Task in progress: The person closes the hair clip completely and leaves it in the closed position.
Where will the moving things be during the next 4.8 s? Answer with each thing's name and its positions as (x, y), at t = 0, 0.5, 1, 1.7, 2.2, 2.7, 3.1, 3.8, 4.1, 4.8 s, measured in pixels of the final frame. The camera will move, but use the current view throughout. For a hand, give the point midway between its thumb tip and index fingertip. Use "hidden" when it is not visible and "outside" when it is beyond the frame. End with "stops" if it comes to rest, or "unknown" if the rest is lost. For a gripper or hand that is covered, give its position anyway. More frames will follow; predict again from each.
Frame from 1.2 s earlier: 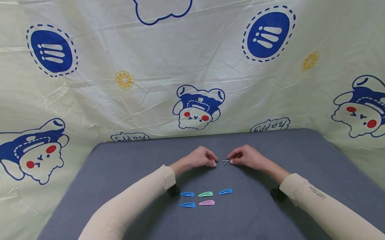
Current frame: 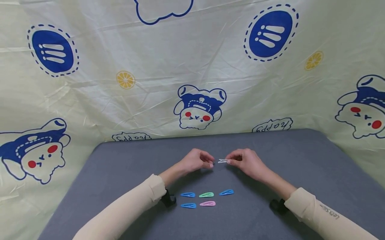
white hair clip: (223, 161) (222, 159) (218, 160) (213, 173) (210, 186) (208, 189) (207, 191) (207, 192) (209, 199) (209, 192)
left hand: (220, 162) (215, 161) (213, 163) (208, 175) (209, 187) (210, 190) (212, 192) (212, 193) (213, 198) (211, 191)
right hand: (233, 161) (231, 159) (227, 160) (223, 172) (220, 185) (218, 188) (216, 192) (218, 191) (220, 196) (221, 188)

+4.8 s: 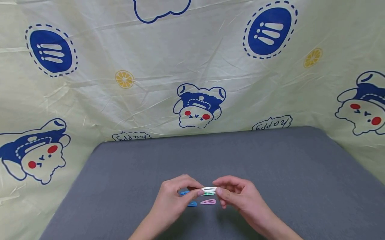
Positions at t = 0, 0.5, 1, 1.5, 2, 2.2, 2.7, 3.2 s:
white hair clip: (209, 190) (210, 190) (212, 190) (218, 191) (222, 192) (224, 193) (226, 194) (227, 196)
left hand: (211, 189) (211, 189) (213, 192) (218, 194) (220, 194) (222, 194) (226, 196) (227, 197)
right hand: (221, 186) (219, 190) (219, 190) (226, 191) (230, 193) (233, 193) (235, 193) (236, 196)

